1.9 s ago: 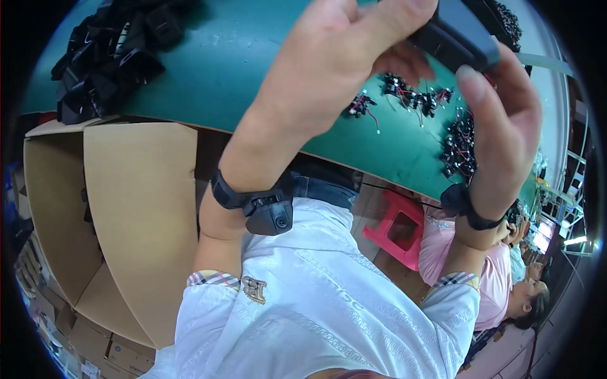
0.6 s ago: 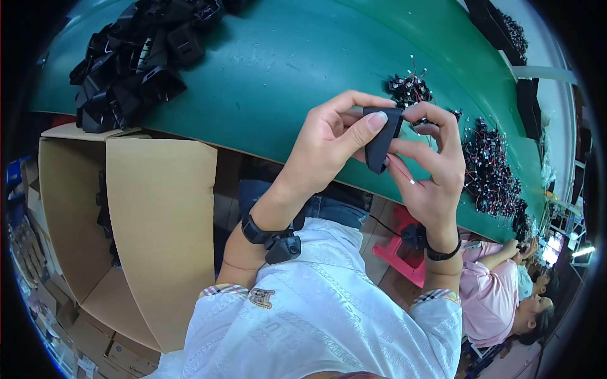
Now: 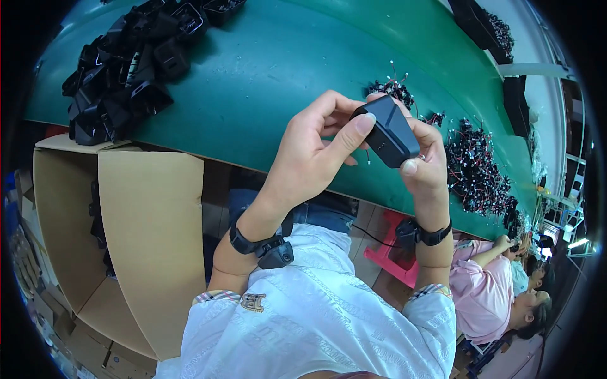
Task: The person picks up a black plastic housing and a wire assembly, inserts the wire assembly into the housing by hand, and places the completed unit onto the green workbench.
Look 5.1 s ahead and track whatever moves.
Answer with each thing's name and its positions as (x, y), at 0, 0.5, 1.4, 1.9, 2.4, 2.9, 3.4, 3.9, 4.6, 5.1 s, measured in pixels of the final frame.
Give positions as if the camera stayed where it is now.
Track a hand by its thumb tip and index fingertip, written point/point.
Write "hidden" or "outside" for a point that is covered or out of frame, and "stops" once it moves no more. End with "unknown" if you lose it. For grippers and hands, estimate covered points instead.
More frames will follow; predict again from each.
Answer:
black plastic housing: (387, 131) outside outside stops
black plastic housing: (224, 8) (224, 8) (230, 8) (318, 105) (314, 122) (354, 148) (357, 153) (351, 161) (358, 147) (361, 157)
wire assembly with red lead: hidden hidden hidden hidden (377, 131) (365, 156) (363, 168) (344, 180) (364, 157) (354, 176)
left hand: (369, 116)/(363, 114) (314, 104)/(313, 103) (319, 108)/(318, 110) (308, 112)/(288, 74) (311, 122)/(302, 95) (332, 155)/(338, 112) (334, 161)/(345, 119) (326, 156)/(344, 124) (345, 176)/(337, 103) (346, 178)/(346, 118)
right hand: (398, 175)/(382, 139) (341, 8)/outside (249, 20)/outside (334, 143)/(343, 106) (367, 136)/(369, 111) (365, 172)/(373, 157) (366, 177)/(373, 170) (345, 184)/(355, 178) (364, 164)/(376, 160) (360, 177)/(362, 166)

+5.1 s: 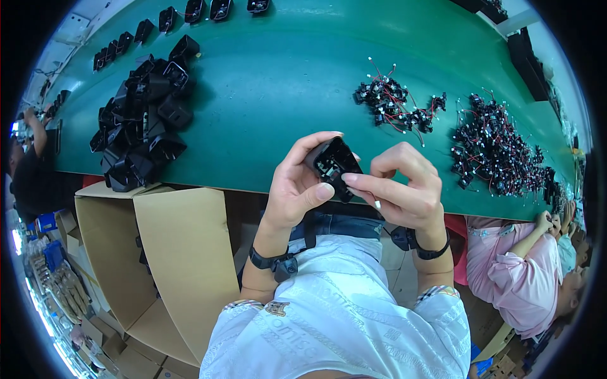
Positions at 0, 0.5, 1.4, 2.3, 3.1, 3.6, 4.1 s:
black plastic housing: (335, 169) (328, 168) (329, 176) (258, 58) (244, 4) stops
wire assembly with red lead: (347, 185) (364, 179) (330, 186) hidden hidden hidden hidden
wire assembly with red lead: (346, 152) (346, 152) (346, 152) (346, 152) (346, 152) (350, 137) (354, 122)
left hand: (330, 190)/(332, 130) (325, 193)/(325, 129) (299, 178)/(337, 136) (275, 136)/(272, 124) (282, 128)/(280, 122) (204, 111)/(165, 108) (243, 115)/(202, 102)
right hand: (358, 185)/(347, 175) (359, 182)/(369, 176) (333, 214)/(333, 181) (319, 66)/(301, 45) (302, 21)/(291, 3) (347, 168)/(330, 148) (369, 128)/(357, 102)

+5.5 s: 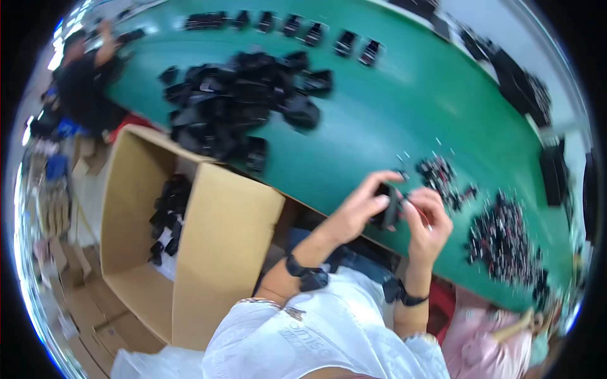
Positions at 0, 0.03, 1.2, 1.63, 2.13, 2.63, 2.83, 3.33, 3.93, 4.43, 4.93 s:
black plastic housing: (384, 206) (385, 207) (396, 218) (387, 212) (388, 220) (392, 230) (393, 233) (381, 222) (391, 224) (390, 56) (381, 60)
black plastic housing: (301, 112) (301, 112) (301, 112) (301, 112) (301, 112) (301, 112) (301, 112) (301, 112) (301, 112) (308, 112) (328, 129)
wire assembly with red lead: (402, 201) (401, 201) (397, 225) (410, 225) (401, 224) (393, 225) (395, 229) (378, 229) (378, 229) hidden hidden
left hand: (392, 208)/(400, 179) (387, 206)/(395, 176) (390, 230)/(398, 211) (383, 238)/(386, 182) (380, 253)/(391, 188) (376, 265)/(399, 202) (374, 260)/(402, 206) (332, 212)/(388, 225) (376, 179)/(393, 201) (320, 125)/(306, 101) (333, 139)/(316, 116)
right hand: (405, 207)/(410, 200) (404, 206)/(409, 200) (401, 231)/(407, 224) (408, 229)/(414, 227) (402, 228)/(407, 223) (397, 229)/(403, 224) (398, 233)/(403, 227) (392, 252)/(404, 224) (372, 251)/(383, 229) (382, 69)/(389, 62) (408, 119)/(410, 104)

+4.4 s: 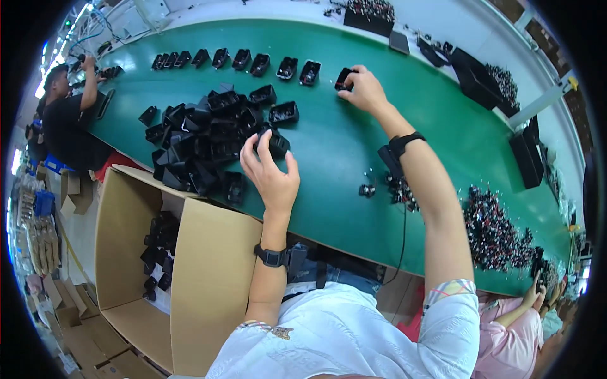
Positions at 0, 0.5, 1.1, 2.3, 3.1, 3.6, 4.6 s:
black plastic housing: (346, 81) (332, 85) stops
black plastic housing: (276, 145) (295, 156) (336, 180) (340, 210) (358, 209) (367, 223) (360, 222)
black plastic housing: hidden (279, 143) (331, 160) (325, 170) stops
wire assembly with red lead: (366, 190) (366, 190) (376, 204) (386, 217) (391, 221) (375, 232) (353, 234)
left hand: (287, 155)/(272, 136) (300, 166)/(283, 148) (339, 196)/(339, 170) (329, 209)/(344, 186) (361, 206)/(363, 187) (355, 207)/(372, 200) (351, 207)/(365, 203)
right hand: (340, 94)/(346, 86) (366, 137)/(367, 123) (382, 211)/(380, 198) (391, 225)/(394, 221) (398, 222)/(402, 218) (373, 238)/(380, 240) (351, 249)/(359, 232)

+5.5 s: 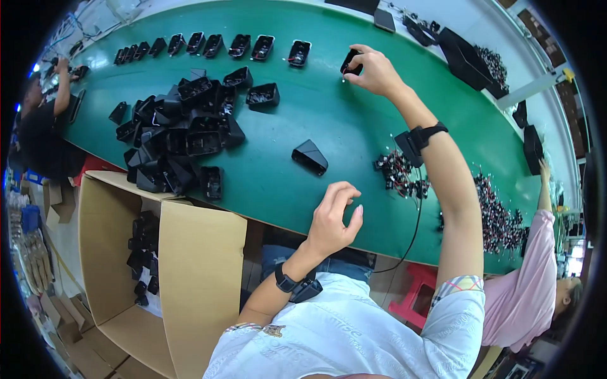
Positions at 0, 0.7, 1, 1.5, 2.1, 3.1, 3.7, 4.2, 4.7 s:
black plastic housing: (352, 63) (325, 70) stops
black plastic housing: (309, 157) (309, 157) (309, 157) (309, 157) (343, 204) (350, 226) (354, 210) (358, 218) (351, 222)
wire assembly with red lead: hidden (343, 198) (368, 225) (352, 222) (366, 219) (350, 238) (365, 223) (364, 204) (352, 224)
left hand: (357, 208)/(356, 193) (341, 203)/(342, 192) (357, 220)/(362, 205) (339, 200)/(338, 173) (338, 219)/(354, 175) (342, 246)/(356, 196) (365, 221)/(344, 195) (364, 214)/(360, 202) (360, 244)/(352, 194)
right hand: (348, 77)/(352, 69) (341, 96)/(339, 76) (372, 220)/(363, 203) (357, 228)/(355, 219) (370, 223)/(370, 216) (351, 239)/(356, 233) (365, 225)/(368, 226) (359, 211)/(359, 216) (364, 227)/(360, 204)

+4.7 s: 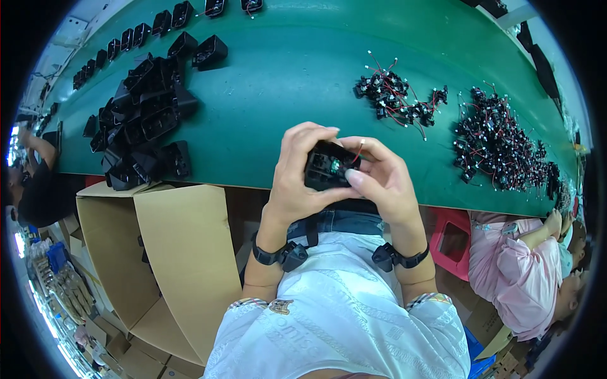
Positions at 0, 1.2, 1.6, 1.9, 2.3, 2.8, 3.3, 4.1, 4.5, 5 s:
black plastic housing: (331, 167) (235, 67) outside outside outside stops
black plastic housing: (176, 158) (176, 158) (180, 153) (206, 136) (252, 120) (338, 133) (323, 136) (336, 137) (335, 145) (328, 171)
wire assembly with red lead: hidden hidden hidden hidden hidden hidden hidden (357, 134) (356, 149) (353, 178)
left hand: (357, 192)/(330, 130) (241, 132)/(200, 113) (232, 153)/(200, 141) (251, 151)/(226, 130) (282, 141)/(262, 109) (333, 154)/(327, 113) (320, 145)/(296, 106) (346, 167)/(329, 113) (331, 164)/(323, 136) (315, 195)/(311, 146)
right hand: (355, 170)/(348, 142) (291, 73)/(257, 48) (304, 7)/outside (309, 7)/outside (387, 103)/(376, 75) (376, 105)/(360, 90) (360, 74)/(355, 65) (364, 145)/(364, 130) (360, 158)/(360, 148) (356, 180)/(359, 174)

